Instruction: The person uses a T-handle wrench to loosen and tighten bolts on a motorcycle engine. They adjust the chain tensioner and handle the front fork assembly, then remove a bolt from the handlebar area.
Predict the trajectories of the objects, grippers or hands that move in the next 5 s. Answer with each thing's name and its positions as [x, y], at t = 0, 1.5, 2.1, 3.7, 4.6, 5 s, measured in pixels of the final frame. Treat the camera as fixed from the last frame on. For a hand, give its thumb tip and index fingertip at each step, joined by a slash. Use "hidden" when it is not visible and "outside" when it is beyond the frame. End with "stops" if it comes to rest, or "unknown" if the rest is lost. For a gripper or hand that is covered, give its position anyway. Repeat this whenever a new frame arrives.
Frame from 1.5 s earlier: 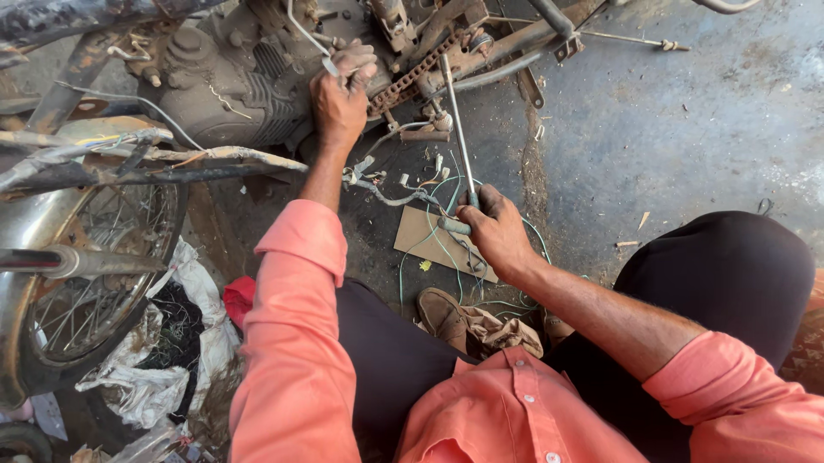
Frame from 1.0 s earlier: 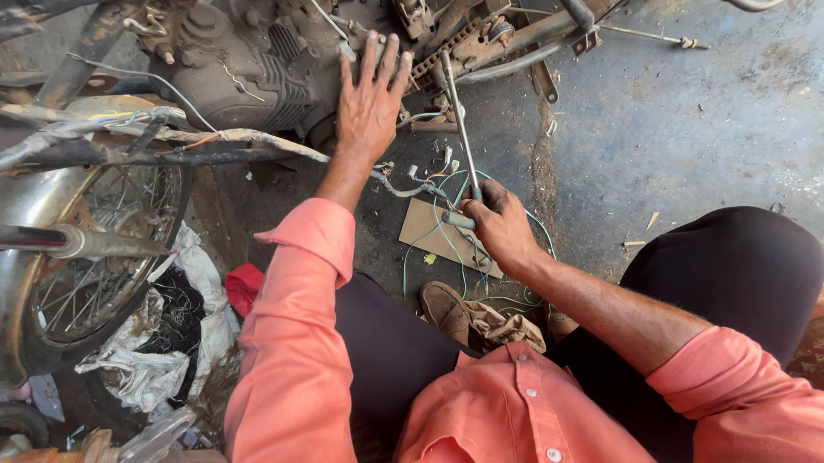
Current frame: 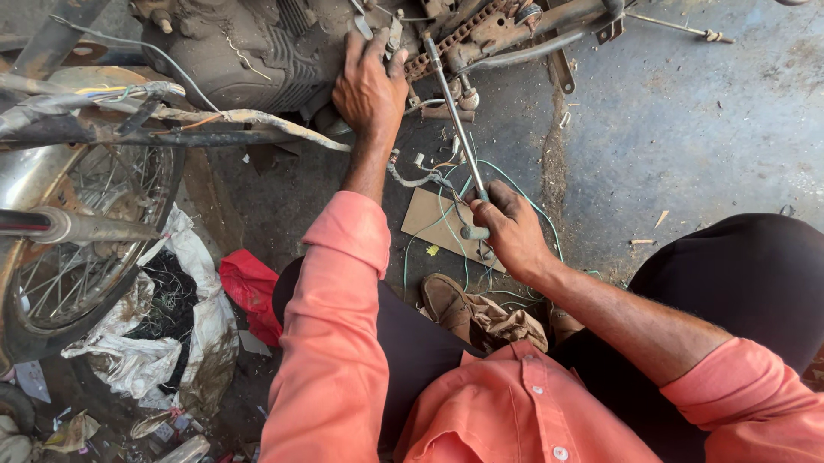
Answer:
T-handle socket wrench: [463, 141] [456, 132] [454, 127] [406, 151] [410, 152] [414, 156]
left hand: [404, 55]/[381, 32] [352, 110]/[334, 104] [398, 108]/[377, 84] [401, 96]/[425, 106] [398, 100]/[421, 110] [399, 102]/[419, 113]
right hand: [478, 203]/[477, 211] [480, 187]/[468, 195] [478, 191]/[466, 194] unknown

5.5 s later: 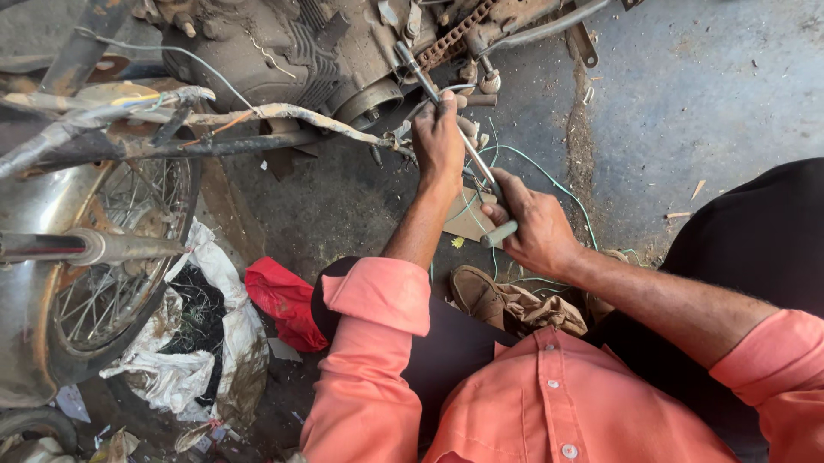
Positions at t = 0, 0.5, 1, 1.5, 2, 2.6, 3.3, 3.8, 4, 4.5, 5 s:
T-handle socket wrench: [463, 141] [465, 138] [461, 128] [453, 125] [464, 144] [502, 130] [509, 145] [474, 115] [480, 84] outside hidden
left hand: [447, 93]/[466, 102] [457, 95]/[469, 103] [447, 88]/[455, 95] [443, 98]/[449, 95] [434, 94]/[439, 91] [420, 106]/[416, 117] [284, 113]/[292, 107] [286, 110]/[298, 107] [288, 118]/[292, 115] [326, 108]/[333, 103] [362, 77]/[343, 67]
right hand: [484, 209]/[493, 171] [486, 203]/[492, 176] [475, 187]/[471, 165] [484, 199]/[487, 170] [482, 231]/[491, 203] [491, 210]/[504, 199] [494, 215]/[504, 210] [470, 182]/[489, 171] [481, 148]/[496, 134] [515, 0]/outside outside

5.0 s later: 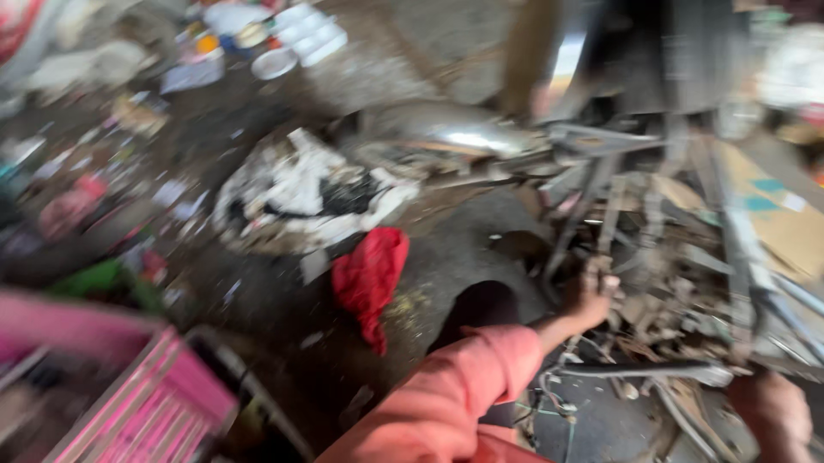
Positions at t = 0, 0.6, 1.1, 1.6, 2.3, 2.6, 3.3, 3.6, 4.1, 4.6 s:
T-handle socket wrench: hidden hidden hidden hidden [684, 345] [669, 336] [659, 331] [654, 329] [650, 329] [648, 325]
left hand: [614, 278]/[612, 262] [647, 263]/[640, 242] [650, 264]/[642, 229] [663, 260]/[654, 233] [620, 247]/[619, 245] [607, 237]/[606, 230] [586, 216]/[587, 224] [577, 205]/[577, 200] [594, 189]/[597, 189] [577, 194]/[575, 200]
right hand: [697, 357]/[720, 370] [632, 312]/[653, 321] [628, 306]/[646, 314] [650, 316]/[667, 326] [660, 356]/[680, 362] [657, 351]/[680, 354] [654, 347]/[665, 348] [652, 348]/[663, 349] [647, 347]/[661, 348] [645, 346]/[658, 347]

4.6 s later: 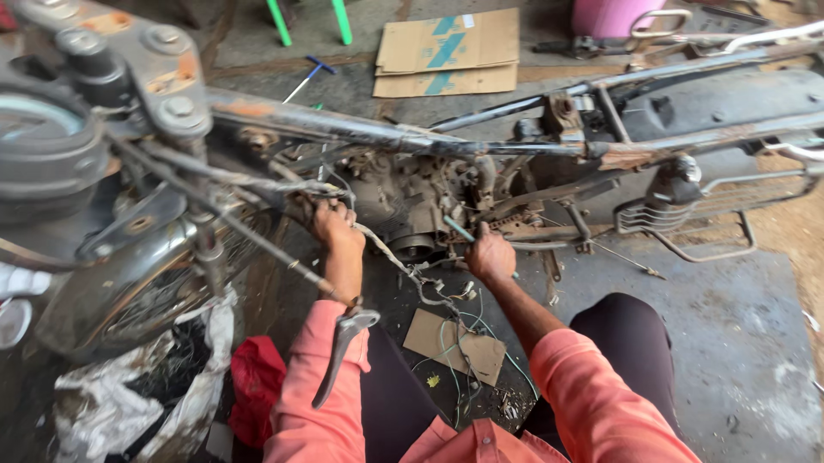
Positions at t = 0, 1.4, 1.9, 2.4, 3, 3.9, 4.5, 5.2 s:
grey taped wiring harness: [264, 185] [264, 185] [264, 185] [264, 185] [264, 185] [234, 257] [155, 310] [220, 261]
left hand: [328, 198]/[331, 203] [324, 219]/[314, 206] [307, 194]/[285, 182] [344, 189]/[304, 180] [328, 219]/[313, 206] [243, 248]/[248, 232] [184, 325]/[168, 307] [174, 214]/[134, 196]

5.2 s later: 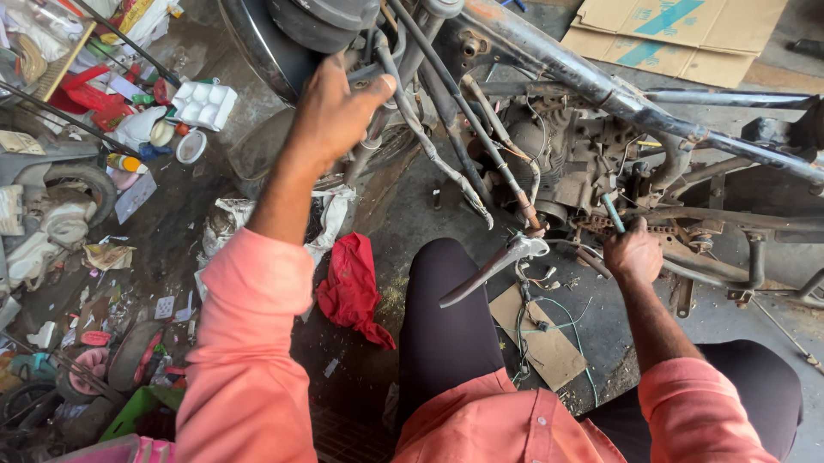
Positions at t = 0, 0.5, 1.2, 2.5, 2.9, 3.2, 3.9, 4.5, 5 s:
T-handle socket wrench: [614, 215] [613, 215] [611, 215] [609, 215] [612, 215] [612, 213] [621, 225] [598, 227] [641, 224]
motorcycle front fork assembly with gauges and wheel: [328, 45] [328, 45] [328, 45] [328, 45] [335, 36] [333, 32] outside outside outside
left hand: [391, 78]/[365, 49] [374, 53]/[378, 30] [377, 48]/[369, 34] [374, 60]/outside [359, 47]/outside [369, 36]/outside [386, 40]/outside [377, 1]/outside [407, 30]/outside

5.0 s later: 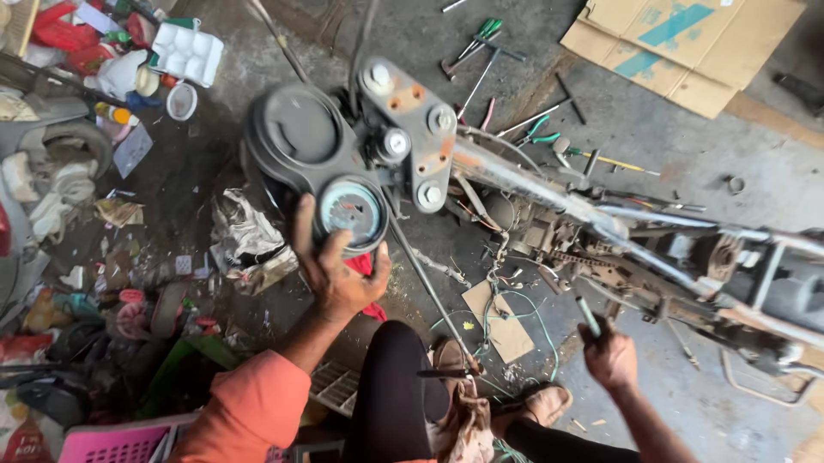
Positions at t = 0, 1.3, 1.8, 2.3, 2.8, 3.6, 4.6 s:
T-handle socket wrench: [590, 319] [470, 311] [500, 293] [428, 248] [447, 258] [433, 208] [394, 199]
motorcycle front fork assembly with gauges and wheel: [335, 167] [329, 142] stops
metal clutch lever on cable: [448, 373] [411, 291] [412, 317] [399, 303] [400, 297] [414, 224] [377, 250]
left hand: [375, 241]/[340, 229] [384, 270]/[407, 262] [398, 315]/[409, 314] [372, 297]/[377, 279] [373, 300]/[378, 271] [379, 225]/[401, 173] [340, 217]/[329, 204]
right hand: [582, 325]/[591, 316] [449, 316]/[460, 290] [462, 287]/[472, 278] [420, 269]/[438, 252] [432, 281]/[445, 273] [419, 252]/[441, 221] [364, 172]/[404, 205]

